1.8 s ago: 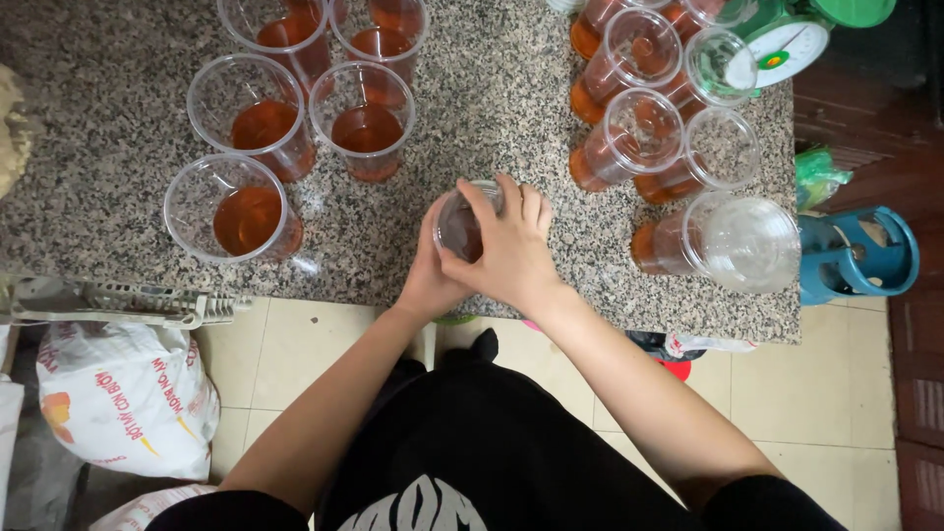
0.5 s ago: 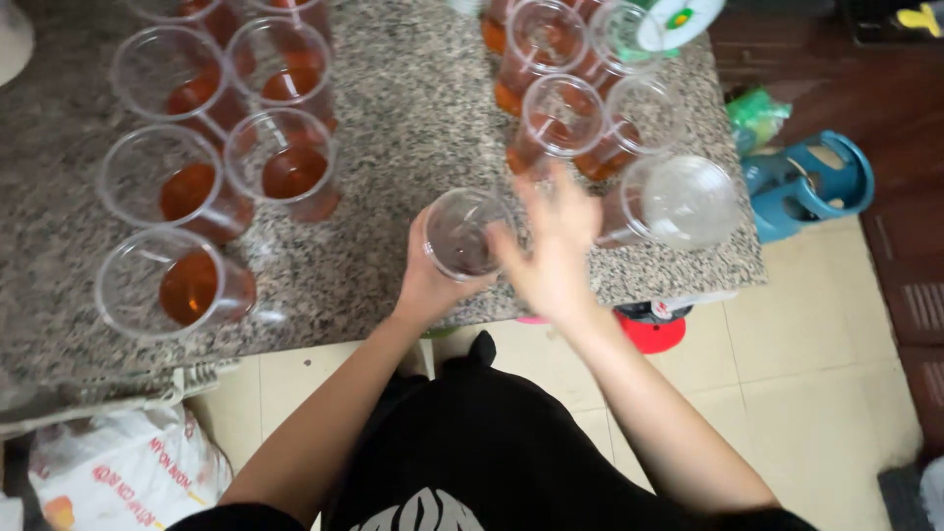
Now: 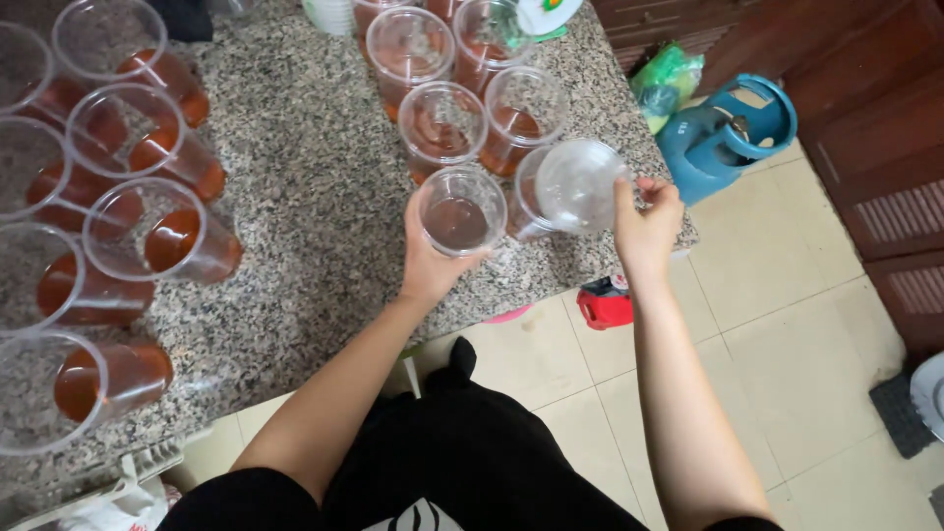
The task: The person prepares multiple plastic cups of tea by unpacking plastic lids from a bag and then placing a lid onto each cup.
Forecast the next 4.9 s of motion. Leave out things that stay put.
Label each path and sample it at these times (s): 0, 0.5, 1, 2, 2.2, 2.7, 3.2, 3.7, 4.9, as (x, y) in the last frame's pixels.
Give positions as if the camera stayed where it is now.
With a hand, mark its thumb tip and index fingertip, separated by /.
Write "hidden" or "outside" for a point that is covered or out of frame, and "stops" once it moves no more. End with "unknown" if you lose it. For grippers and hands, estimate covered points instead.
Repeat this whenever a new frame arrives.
clear plastic cup of tea: (460, 215) (463, 212) (471, 207) (475, 202) (473, 203) (462, 215) (466, 230) (455, 231) (453, 234)
clear plastic lid: (463, 209) (467, 204) (474, 199) (482, 193) (481, 195) (467, 206) (472, 185) (449, 203) (457, 227)
clear plastic lid: hidden hidden (598, 153) (350, 304) (345, 300) (330, 292) stops
clear plastic lid: hidden hidden (598, 153) (350, 304) (345, 300) (330, 292) stops
left hand: (496, 256)/(430, 187) (497, 256)/(427, 187) (435, 281)/(372, 224) (340, 301)/(303, 280) (394, 287)/(359, 243) (476, 258)/(429, 200) (474, 266)/(433, 211) (438, 247)/(439, 225) (436, 239)/(425, 244)
right hand: (620, 178)/(639, 184) (616, 174)/(625, 194) (641, 156)/(638, 170) (458, 247)/(468, 160) (461, 243)/(449, 160) (443, 259)/(439, 182) (447, 240)/(459, 143) (414, 282)/(456, 134) (431, 270)/(463, 182)

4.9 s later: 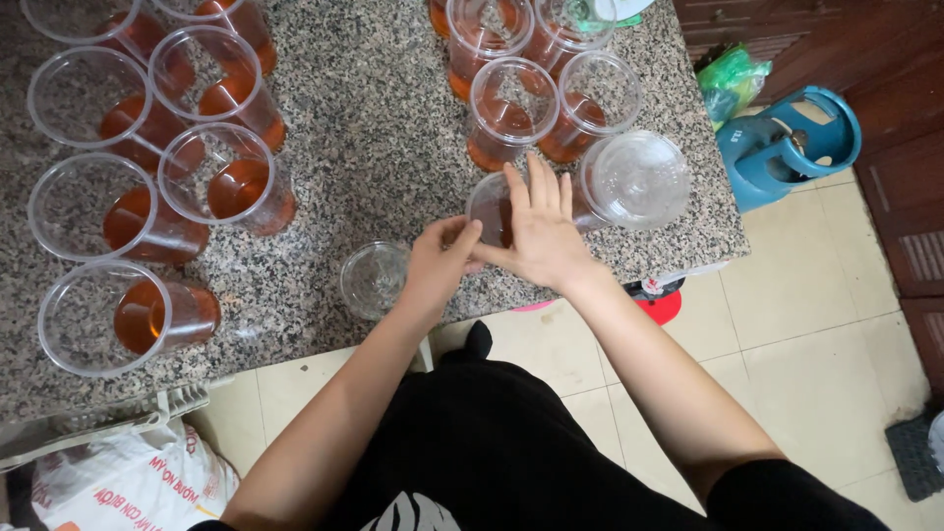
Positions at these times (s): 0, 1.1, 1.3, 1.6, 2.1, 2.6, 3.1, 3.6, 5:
clear plastic lid: (378, 280) (378, 280) (378, 280) (378, 280) (378, 280) (359, 266) (316, 297) (267, 376) (327, 364)
clear plastic lid: (378, 280) (378, 280) (378, 280) (378, 280) (378, 280) (359, 266) (313, 298) (262, 377) (318, 366)
stack of clear plastic lids: (640, 180) (640, 180) (640, 180) (619, 174) (607, 171) (616, 205) stops
left hand: (477, 222)/(463, 225) (458, 221)/(468, 241) (457, 222)/(468, 246) (469, 205)/(454, 215) (434, 210)/(432, 210) (326, 264)/(327, 264) (378, 259)/(385, 265) (400, 283)/(412, 281) (424, 271)/(436, 278)
right hand: (468, 253)/(510, 165) (459, 252)/(471, 172) (468, 253)/(490, 160) (582, 180)/(642, 121) (539, 209)/(623, 122) (414, 280)/(408, 249) (381, 275)/(401, 195) (408, 314)/(439, 171) (435, 326)/(420, 199)

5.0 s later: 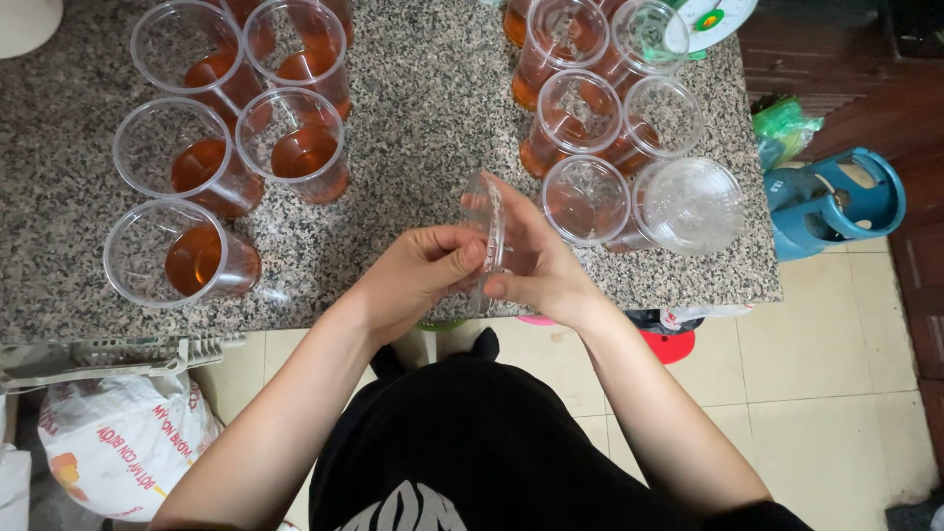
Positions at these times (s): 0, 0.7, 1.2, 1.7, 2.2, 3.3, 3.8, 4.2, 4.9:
clear plastic cup of tea: (295, 145) (295, 145) (295, 145) (295, 145) (295, 145) (295, 145) (290, 142) (370, 171) (454, 202)
clear plastic lid: (491, 240) (488, 210) (422, 200) (422, 209) (429, 218) (492, 213) (517, 185) (502, 192) (460, 197)
clear plastic lid: (484, 240) (485, 210) (417, 200) (415, 209) (434, 218) (344, 236) (325, 227) (371, 265) (412, 282)
left hand: (481, 244)/(488, 254) (477, 239)/(489, 245) (452, 235)/(455, 240) (458, 250)/(459, 247) (460, 255)/(458, 255) (266, 180)/(288, 209) (270, 172)/(265, 160) (344, 202)/(341, 185) (413, 213)/(419, 214)
right hand: (483, 296)/(486, 177) (476, 264)/(495, 175) (454, 264)/(452, 224) (466, 255)/(460, 219) (468, 252)/(456, 226) (543, 230)/(527, 228) (573, 227)/(557, 212) (539, 198)/(541, 196) (426, 233)/(445, 197)

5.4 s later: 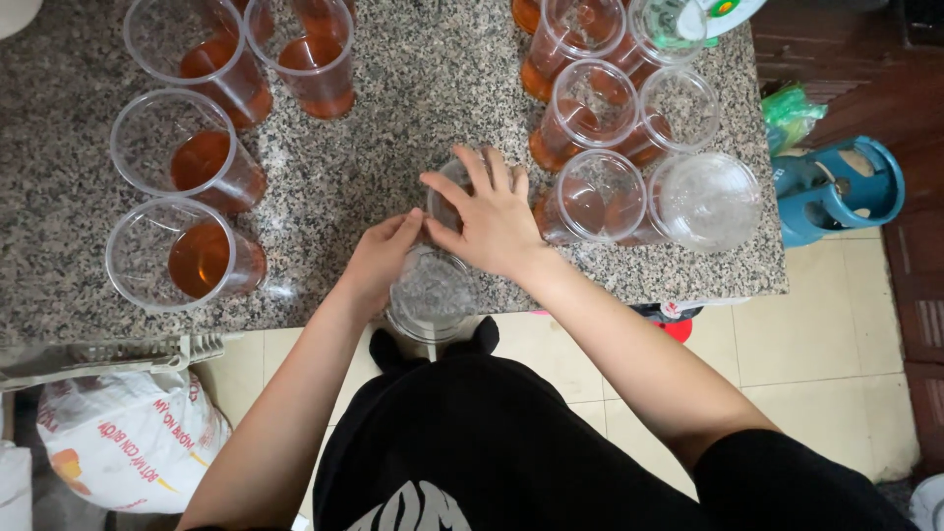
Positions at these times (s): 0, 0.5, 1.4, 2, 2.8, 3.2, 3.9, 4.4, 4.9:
clear plastic lid: (466, 198) (467, 210) (454, 213) stops
clear plastic lid: (431, 295) (425, 300) (490, 334) (525, 317) (522, 330) (555, 333) (565, 334) (408, 349) (398, 321)
left hand: (415, 213)/(432, 222) (440, 228)/(430, 234) (544, 302)/(519, 245) (562, 261)/(536, 229) (559, 262)/(548, 255) (571, 240)/(564, 241) (585, 254)/(575, 265) (402, 287)/(395, 286) (379, 219)/(389, 227)
right hand: (428, 223)/(425, 174) (529, 247)/(528, 238) (567, 225)/(543, 187) (546, 233)/(536, 209) (610, 259)/(623, 237) (620, 230)/(605, 248) (623, 242)/(619, 249) (539, 324)/(548, 311) (405, 387)/(391, 262)

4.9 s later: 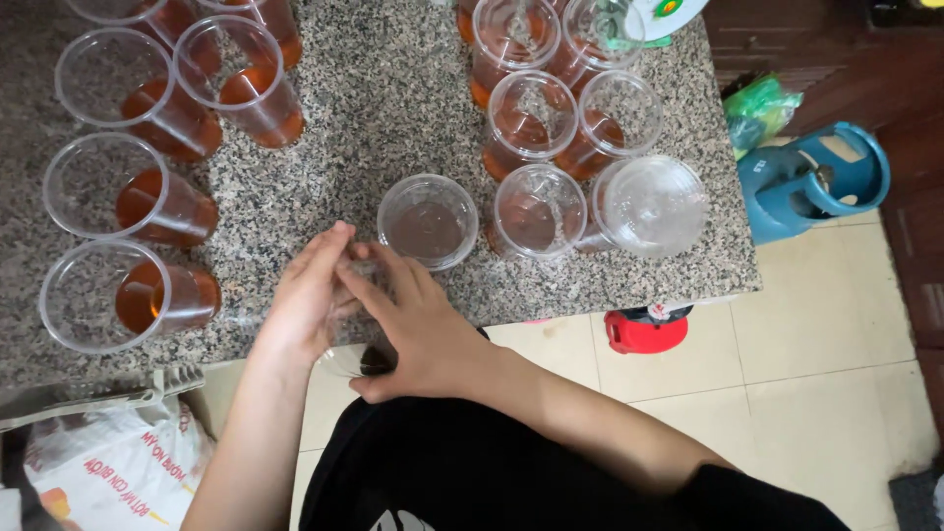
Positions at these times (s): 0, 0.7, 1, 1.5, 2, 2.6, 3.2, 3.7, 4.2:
clear plastic cup of tea: (240, 78) (240, 78) (240, 78) outside outside outside outside (344, 49) (409, 87)
clear plastic lid: (354, 324) (391, 251) (450, 172) (286, 67) (232, 1) (255, 2) outside (375, 68) (414, 86)
stack of clear plastic lids: (653, 205) (653, 205) (653, 205) (653, 205) (653, 205) (653, 205) (653, 205) (653, 205) (612, 214)
left hand: (334, 225)/(348, 233) (291, 172)/(302, 170) (342, 149)/(333, 141) (264, 65)/(152, 43) (290, 82)/(198, 28) (287, 57)/outside (270, 55)/outside (383, 124)/(326, 39) (414, 151)/(369, 70)
right hand: (358, 389)/(341, 266) (359, 308)/(391, 175) (398, 198)/(464, 102) (234, 107)/outside (193, 56)/outside (206, 2)/outside (206, 14)/outside (508, 151)/(507, 138) (653, 227)/(658, 253)

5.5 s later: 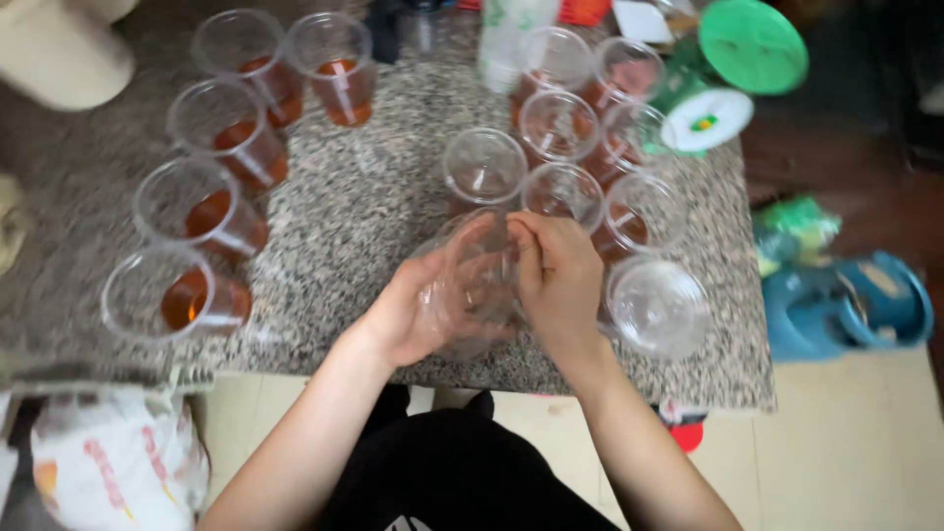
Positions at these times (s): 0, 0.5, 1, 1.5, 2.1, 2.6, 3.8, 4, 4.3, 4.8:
clear plastic cup of tea: (482, 177) (482, 177) (482, 177) (482, 177) (482, 177) (482, 177) (482, 177) (482, 177) (482, 177) (472, 155)
clear plastic cup of tea: (174, 296) (174, 296) (174, 296) (277, 220) (286, 250) (292, 265) (383, 250) (388, 243) (388, 235) (389, 226)
clear plastic lid: (484, 167) (484, 167) (484, 167) (484, 167) (484, 167) (484, 167) (484, 167) (484, 167) (484, 167) (475, 140)
clear plastic lid: (484, 277) (409, 227) (277, 212) (262, 208) (268, 235) (274, 252) (379, 242) (383, 236) (384, 226) (385, 216)
clear plastic lid: (463, 294) (129, 289) (168, 275) (219, 288) (220, 320) (233, 321) (320, 315) (324, 308) (323, 300) (329, 291)
left hand: (432, 254)/(487, 218) (71, 268)/(166, 224) (130, 206)/(162, 223) (214, 218)/(236, 220) (234, 249)/(251, 256) (244, 246)/(260, 263) (344, 248)/(344, 262) (348, 240)/(348, 257) (351, 234)/(349, 253) (347, 229)/(355, 245)
right hand: (512, 224)/(509, 219) (452, 232)/(456, 208) (270, 206)/(281, 210) (232, 237)/(254, 210) (245, 275)/(234, 226) (243, 286)/(235, 229) (449, 269)/(442, 224) (450, 280)/(442, 226) (464, 171)/(465, 138) (453, 163)/(452, 118)

